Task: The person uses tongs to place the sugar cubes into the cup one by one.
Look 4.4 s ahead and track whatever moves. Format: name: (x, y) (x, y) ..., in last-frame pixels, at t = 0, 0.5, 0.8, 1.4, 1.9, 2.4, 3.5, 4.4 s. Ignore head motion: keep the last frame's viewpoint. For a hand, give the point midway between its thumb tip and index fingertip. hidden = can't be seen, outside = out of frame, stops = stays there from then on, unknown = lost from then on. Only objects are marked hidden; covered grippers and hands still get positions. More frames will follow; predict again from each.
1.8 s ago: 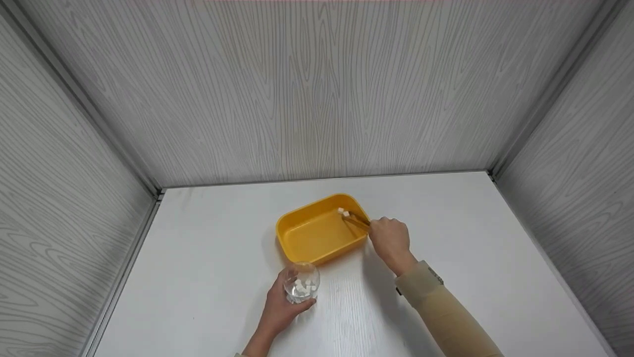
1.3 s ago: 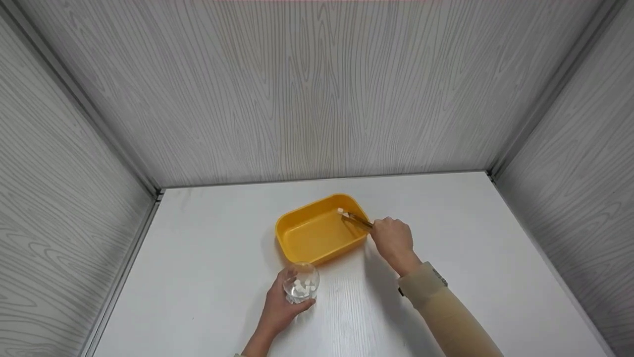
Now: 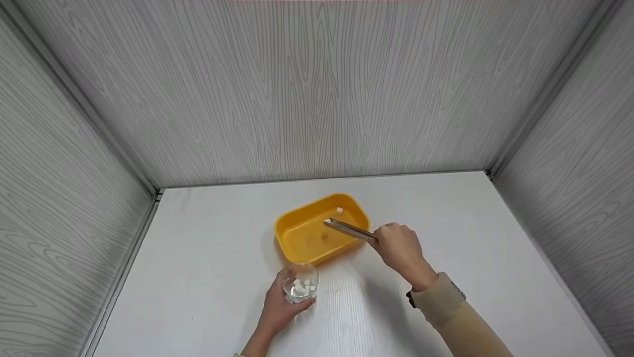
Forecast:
metal tongs: (355, 231) (350, 240) (348, 249) (344, 269) (349, 257) (356, 242) (362, 223) (357, 219)
white sugar cube: (328, 221) (313, 229) (308, 238) (301, 265) hidden hidden hidden hidden
right hand: (367, 237) (366, 248) (366, 257) (363, 272) (363, 263) (372, 249) (372, 230) (368, 223)

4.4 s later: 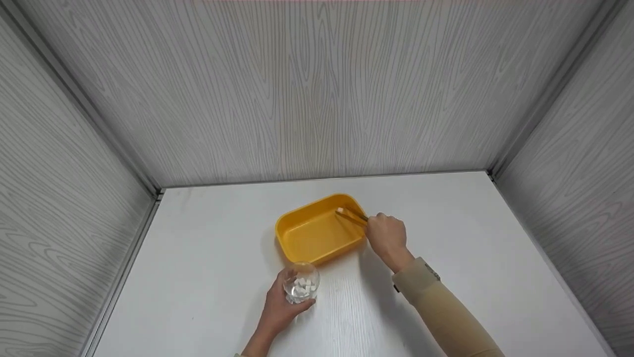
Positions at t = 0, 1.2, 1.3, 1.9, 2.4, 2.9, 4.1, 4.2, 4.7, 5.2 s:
metal tongs: (358, 219) (357, 220) (358, 220) (355, 224) (351, 232) (349, 247) (343, 279) (343, 279) (348, 275) (363, 262)
white sugar cube: (340, 210) (340, 210) (340, 210) (331, 212) (317, 216) (309, 232) hidden hidden hidden hidden
right hand: (368, 224) (369, 224) (369, 224) (366, 230) (364, 242) (365, 260) (361, 286) (362, 286) (364, 280) (378, 268)

